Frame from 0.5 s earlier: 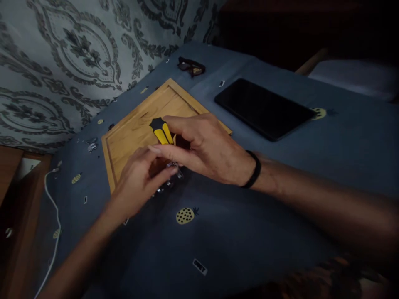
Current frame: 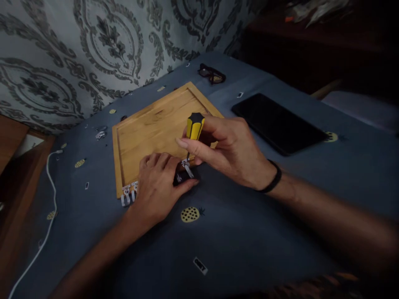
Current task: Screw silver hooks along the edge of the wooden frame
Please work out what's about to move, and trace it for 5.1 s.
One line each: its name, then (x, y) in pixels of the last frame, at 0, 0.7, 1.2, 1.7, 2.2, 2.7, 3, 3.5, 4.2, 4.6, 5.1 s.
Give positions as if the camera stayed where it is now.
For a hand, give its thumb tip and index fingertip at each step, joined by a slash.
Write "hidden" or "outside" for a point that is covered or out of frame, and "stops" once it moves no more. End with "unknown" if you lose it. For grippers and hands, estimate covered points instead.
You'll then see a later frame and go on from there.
yellow and black screwdriver: (193, 135) (197, 134) (199, 132) (201, 130) (201, 129) (202, 136) (193, 143) stops
right hand: (174, 141)/(187, 147) (171, 148)/(186, 148) (166, 138)/(180, 144) (167, 140)/(185, 146) (170, 140)/(190, 145) (192, 143)/(196, 136) (189, 149)/(186, 143) (185, 164)/(181, 167) (184, 165)/(184, 167) stops

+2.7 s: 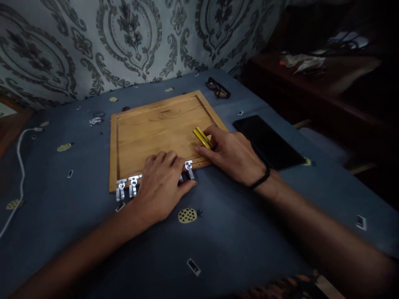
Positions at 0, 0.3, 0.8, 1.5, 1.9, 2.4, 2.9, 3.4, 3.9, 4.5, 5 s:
yellow and black screwdriver: (206, 141) (199, 146) stops
right hand: (197, 146)/(201, 140) (196, 151)/(193, 145) (191, 164)/(185, 167) (189, 165)/(187, 168) (191, 167)/(185, 167) (189, 166)/(188, 168) (191, 167)/(186, 166) (189, 165)/(189, 168) (190, 166)/(186, 169) (190, 167)/(187, 164) (191, 166)/(185, 168)

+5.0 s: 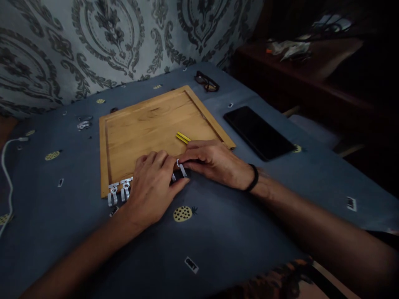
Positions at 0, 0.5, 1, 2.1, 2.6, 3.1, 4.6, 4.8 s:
yellow and black screwdriver: (187, 141) (190, 142) (189, 142) (208, 121) (205, 124) (198, 134) (178, 135) (178, 134)
right hand: (183, 163)/(177, 166) (194, 144)/(191, 141) (197, 146)/(197, 146) (193, 135)/(202, 134) (191, 139)/(199, 137) (192, 152)/(191, 149) (170, 159)/(177, 140) (175, 152)/(173, 143)

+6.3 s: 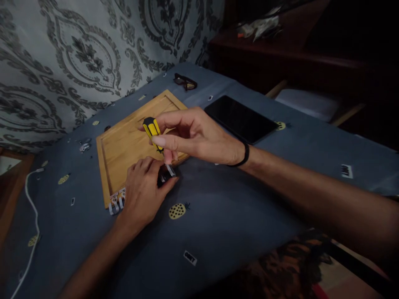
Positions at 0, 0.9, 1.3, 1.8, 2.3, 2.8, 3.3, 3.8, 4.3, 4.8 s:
yellow and black screwdriver: (155, 135) (159, 136) (161, 138) (162, 138) (169, 127) (169, 129) (165, 133) (166, 134) (167, 135) (170, 129)
right hand: (150, 146)/(152, 141) (149, 146)/(159, 135) (147, 148)/(161, 140) (146, 148)/(161, 139) (145, 127)/(177, 127) (145, 135)/(174, 131) (148, 138)/(165, 135) (147, 138)/(164, 135) (147, 135)/(170, 134) (146, 127)/(174, 128)

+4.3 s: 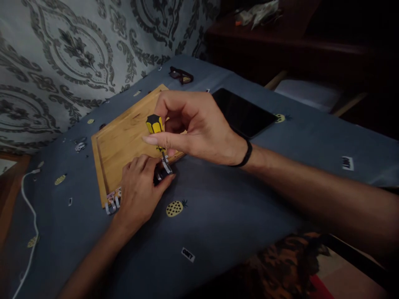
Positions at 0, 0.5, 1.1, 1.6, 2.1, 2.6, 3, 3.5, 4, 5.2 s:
yellow and black screwdriver: (157, 131) (160, 124) (158, 129) (159, 131) (157, 134) (159, 135) (162, 123) (161, 128) (160, 130) (161, 133)
right hand: (134, 131)/(162, 130) (133, 123)/(166, 124) (133, 131)/(162, 127) (135, 130)/(163, 132) (138, 138)/(155, 135) (141, 136)/(152, 129) (145, 121)/(159, 123) (145, 126)/(160, 130) (143, 130)/(159, 130) (140, 130)/(155, 134)

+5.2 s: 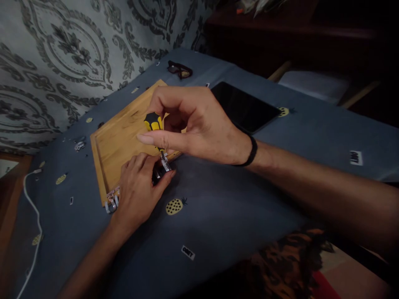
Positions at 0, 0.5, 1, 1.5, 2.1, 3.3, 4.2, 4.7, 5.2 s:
yellow and black screwdriver: (156, 130) (156, 133) (157, 132) (162, 118) (160, 124) (161, 121) (159, 129) stops
right hand: (133, 128)/(151, 131) (129, 134)/(164, 133) (126, 131)/(164, 133) (130, 108)/(178, 113) (132, 115)/(173, 124) (123, 121)/(174, 121) (127, 134)/(167, 129) (126, 127)/(170, 127) (127, 132)/(167, 130)

